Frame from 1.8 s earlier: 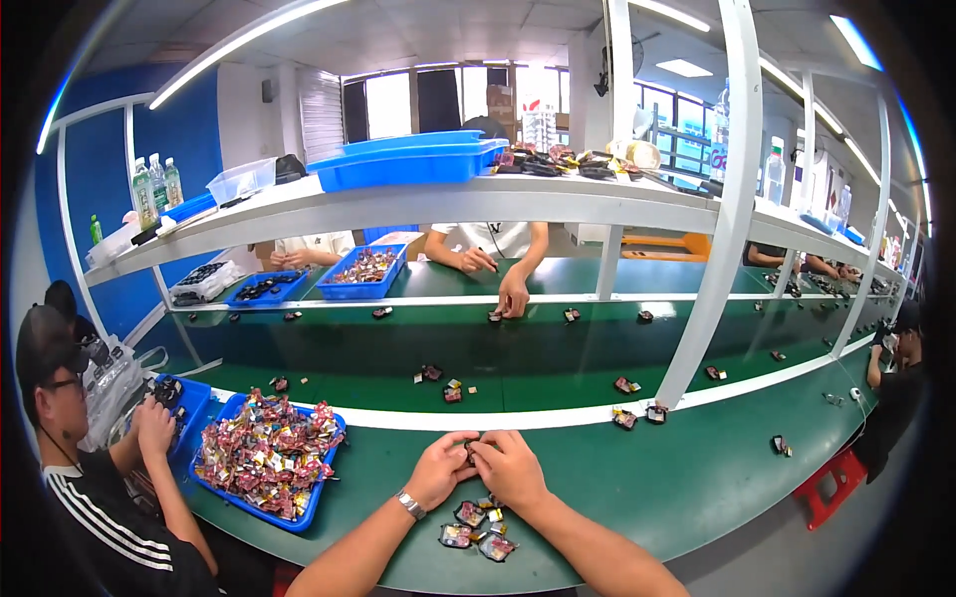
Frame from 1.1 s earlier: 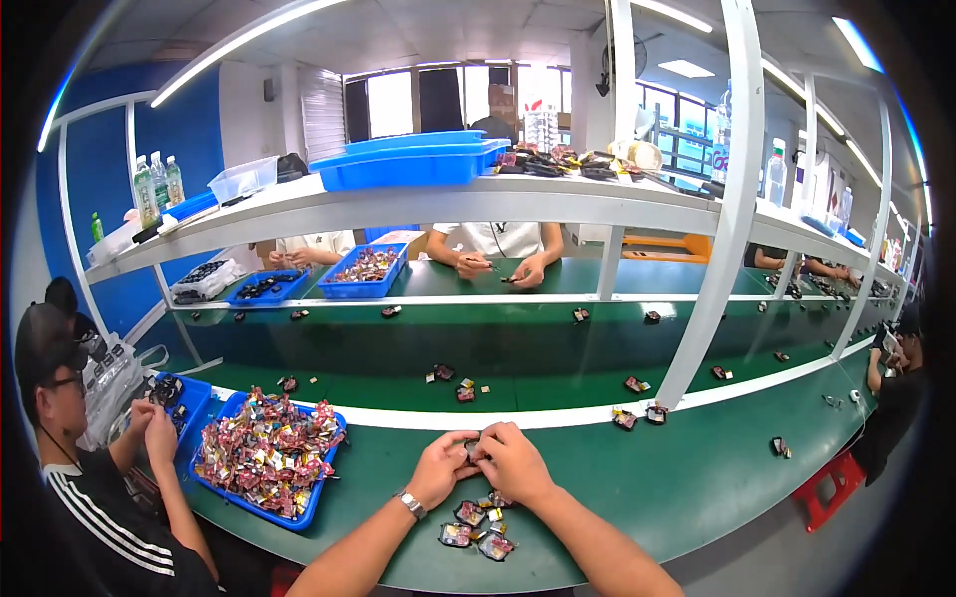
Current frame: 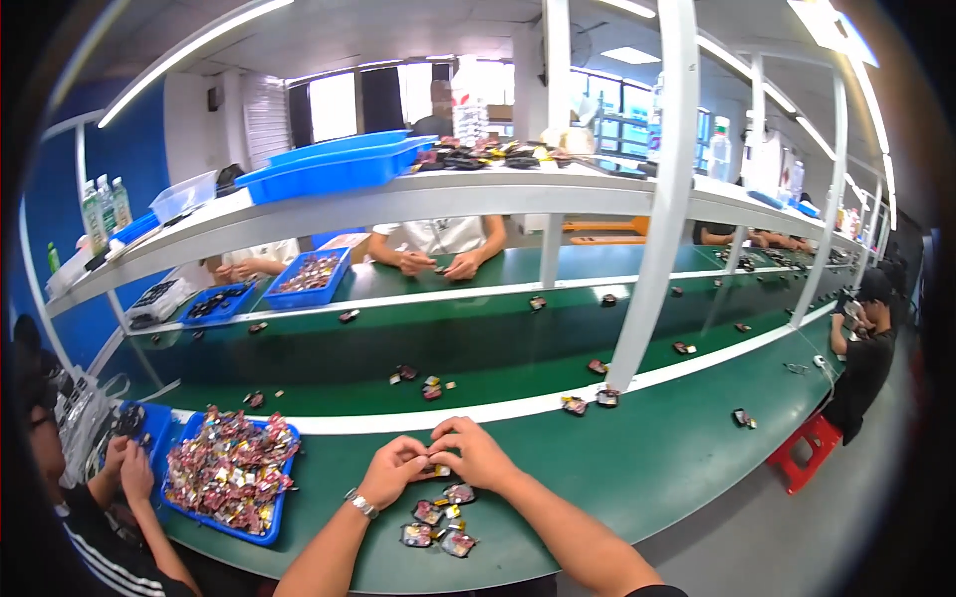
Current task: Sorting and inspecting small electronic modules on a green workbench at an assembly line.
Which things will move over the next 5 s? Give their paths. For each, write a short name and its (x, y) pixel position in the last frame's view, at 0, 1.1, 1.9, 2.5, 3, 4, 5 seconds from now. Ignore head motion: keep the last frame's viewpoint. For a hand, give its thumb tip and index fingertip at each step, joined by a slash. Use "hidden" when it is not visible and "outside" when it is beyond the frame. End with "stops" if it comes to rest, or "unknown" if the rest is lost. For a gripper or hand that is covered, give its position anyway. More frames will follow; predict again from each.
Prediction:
small black electronic module: (433, 464) (431, 467) (427, 457) (426, 454) (427, 448) (424, 451) (513, 423)
left hand: (423, 460)/(424, 453) (425, 457)/(429, 451) (421, 456)/(425, 443) (419, 453)/(424, 439) stops
right hand: (435, 459)/(435, 453) (438, 467)/(437, 460) (433, 461)/(429, 454) (429, 462)/(423, 452) (433, 459)/(428, 451) (434, 450)/(433, 444) (517, 417)/(518, 411)

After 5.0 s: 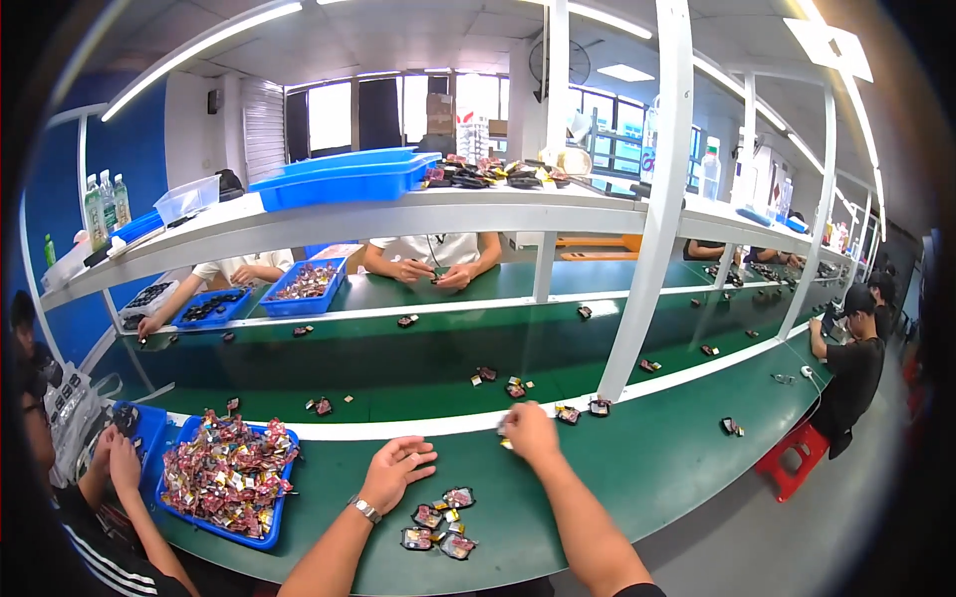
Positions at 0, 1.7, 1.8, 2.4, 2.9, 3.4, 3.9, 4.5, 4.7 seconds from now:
small black electronic module: (505, 431) (547, 420) stops
small black electronic module: (515, 388) (424, 460) (422, 459) (423, 458) (426, 465) (420, 462) stops
right hand: (508, 427)/(508, 420) (435, 461)/(430, 454) (435, 463)/(431, 456) (432, 462)/(429, 457) (430, 474)/(429, 465) (426, 470)/(424, 460) (422, 468)/(417, 459) stops

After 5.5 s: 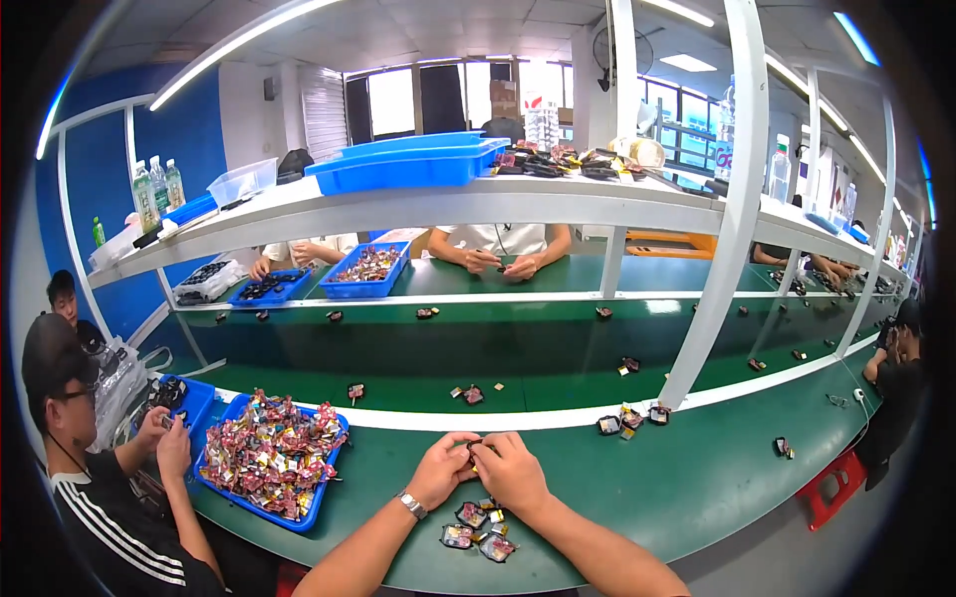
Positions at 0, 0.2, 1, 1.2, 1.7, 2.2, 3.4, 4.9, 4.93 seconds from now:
small black electronic module: (474, 452) (474, 453) (475, 450) (478, 448) (473, 449) (469, 455) (626, 377) stops
small black electronic module: (629, 364) (629, 364) (629, 364) (629, 364) (629, 364) (629, 364) (699, 355) (463, 462) (465, 462)
left hand: (468, 452)/(475, 438) (467, 452)/(475, 437) (460, 450)/(464, 436) (465, 448)/(470, 433) (460, 446)/(467, 433) (457, 448)/(463, 436) (469, 462)/(475, 459) (469, 450)/(481, 440) (469, 451)/(480, 440)
right hand: (479, 460)/(477, 449) (480, 459)/(477, 448) (468, 467)/(469, 446) (475, 468)/(477, 441) (473, 465)/(473, 441) (471, 472)/(464, 446) (678, 374)/(681, 360) (492, 467)/(486, 452) (491, 468)/(487, 453)

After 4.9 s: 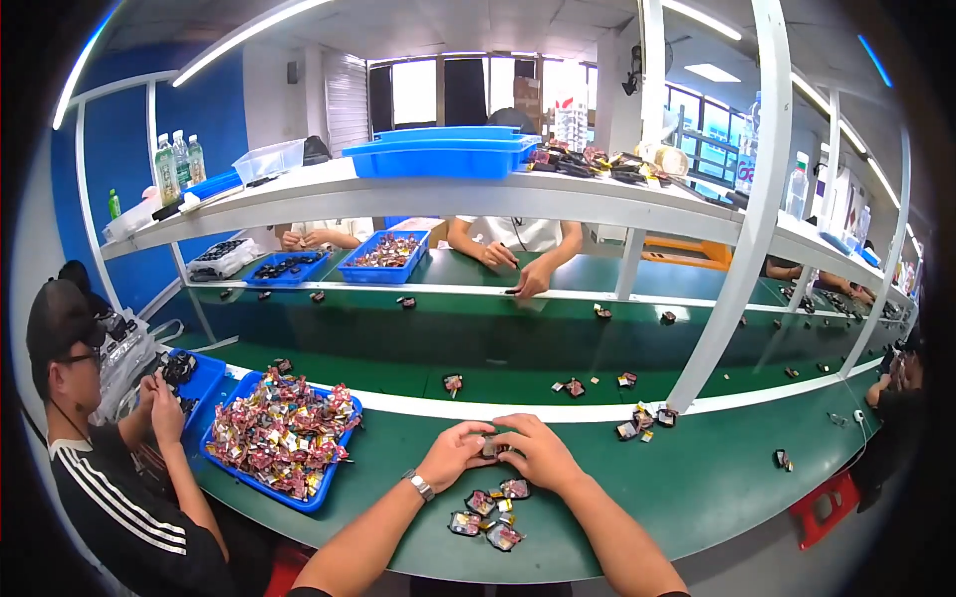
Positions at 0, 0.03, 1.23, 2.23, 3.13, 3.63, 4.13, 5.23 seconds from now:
small black electronic module: (490, 446) (492, 447) (500, 448) (500, 444) (497, 441) (497, 439) (496, 440) (478, 386)
left hand: (482, 440)/(493, 431) (482, 441)/(492, 431) (483, 446)/(493, 435) (480, 443)/(487, 432) (479, 441)/(487, 429) (482, 442)/(489, 430) (480, 442)/(487, 430) (456, 384)/(454, 378)
right hand: (503, 458)/(499, 443) (503, 459)/(500, 444) (492, 457)/(492, 449) (490, 454)/(487, 443) (492, 448)/(493, 440) (493, 448)/(494, 439) (491, 447)/(492, 440) (628, 382)/(638, 368)

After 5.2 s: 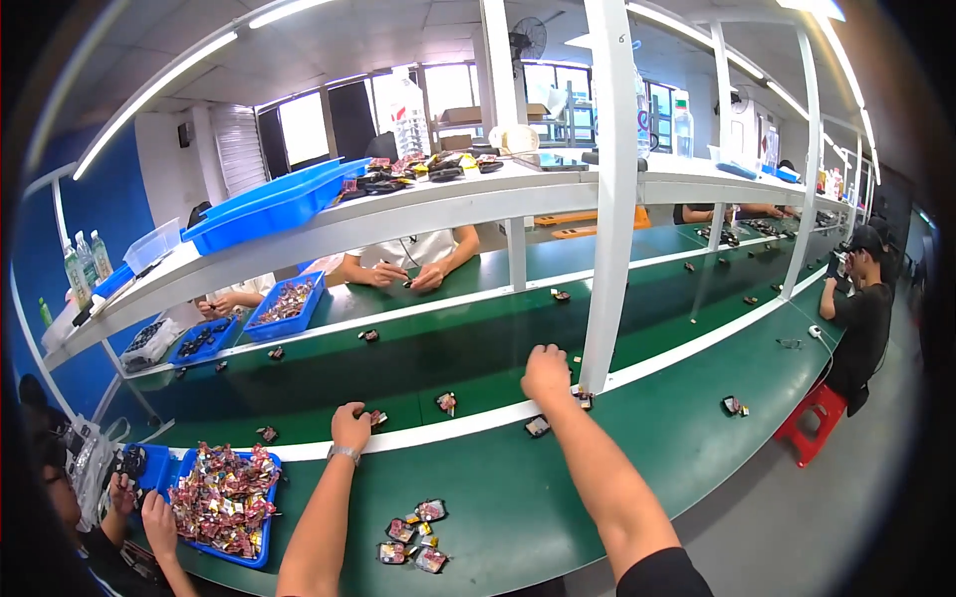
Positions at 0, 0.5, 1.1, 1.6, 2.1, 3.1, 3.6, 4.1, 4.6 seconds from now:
small black electronic module: hidden hidden (344, 466) (318, 452) (346, 462) (369, 468) (375, 464) stops
small black electronic module: (447, 403) (447, 403) (465, 399) (434, 455) (407, 495) stops
left hand: (366, 418)/(364, 413) (388, 462)/(390, 452) (380, 457)/(395, 449) (369, 453)/(370, 432) (393, 465)/(397, 441) (396, 469)/(403, 450) (391, 464)/(398, 449) (391, 464)/(394, 450) (383, 464)/(384, 450)
right hand: (534, 374)/(541, 357) (523, 372)/(527, 351) (446, 408)/(451, 373) (427, 466)/(427, 441) (420, 463)/(399, 457) (406, 478)/(404, 470) (401, 471)/(397, 463) stops

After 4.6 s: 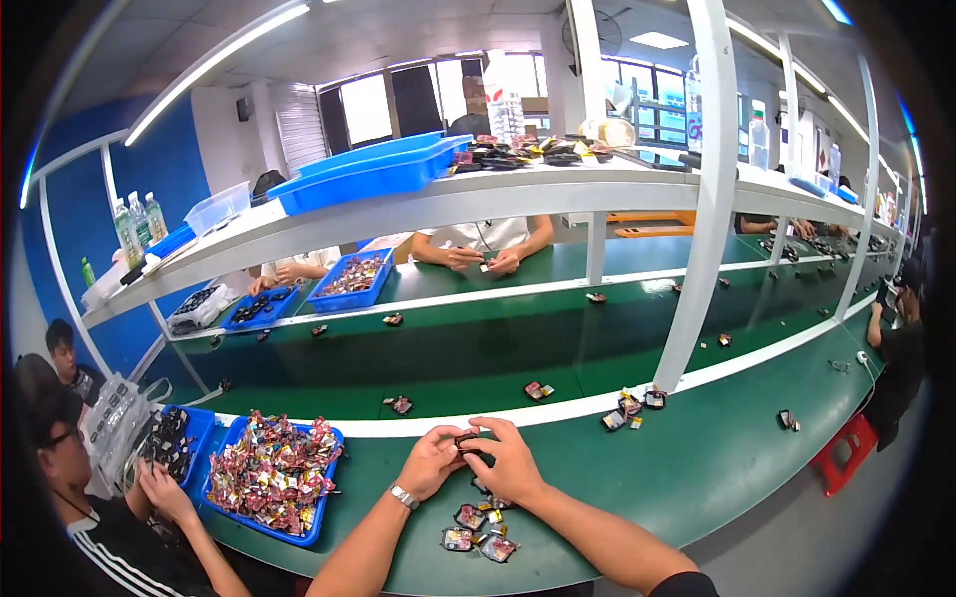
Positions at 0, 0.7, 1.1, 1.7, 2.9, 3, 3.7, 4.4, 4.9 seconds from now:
small black electronic module: (536, 391) (536, 391) (536, 391) (536, 391) (536, 391) (536, 391) (594, 379) (611, 376) (622, 374)
small black electronic module: (466, 443) (467, 439) (466, 442) (462, 443) (501, 397) (506, 388) (544, 377) stops
small black electronic module: (400, 404) (400, 404) (400, 404) (400, 404) (400, 404) (400, 404) (400, 404) (400, 404) (463, 398)
left hand: (456, 446)/(457, 432) (458, 445)/(463, 430) (462, 444)/(468, 428) (464, 444)/(470, 430) (454, 435)/(455, 421) (454, 436)/(455, 422) (464, 444)/(470, 432) (462, 444)/(467, 435) (438, 429)/(443, 424)
right hand: (471, 457)/(466, 445) (470, 454)/(466, 441) (480, 445)/(476, 437) (476, 448)/(474, 440) (506, 391)/(510, 383) (513, 381)/(518, 374) (595, 395)/(599, 370) (565, 375)/(575, 356) (485, 411)/(496, 384)

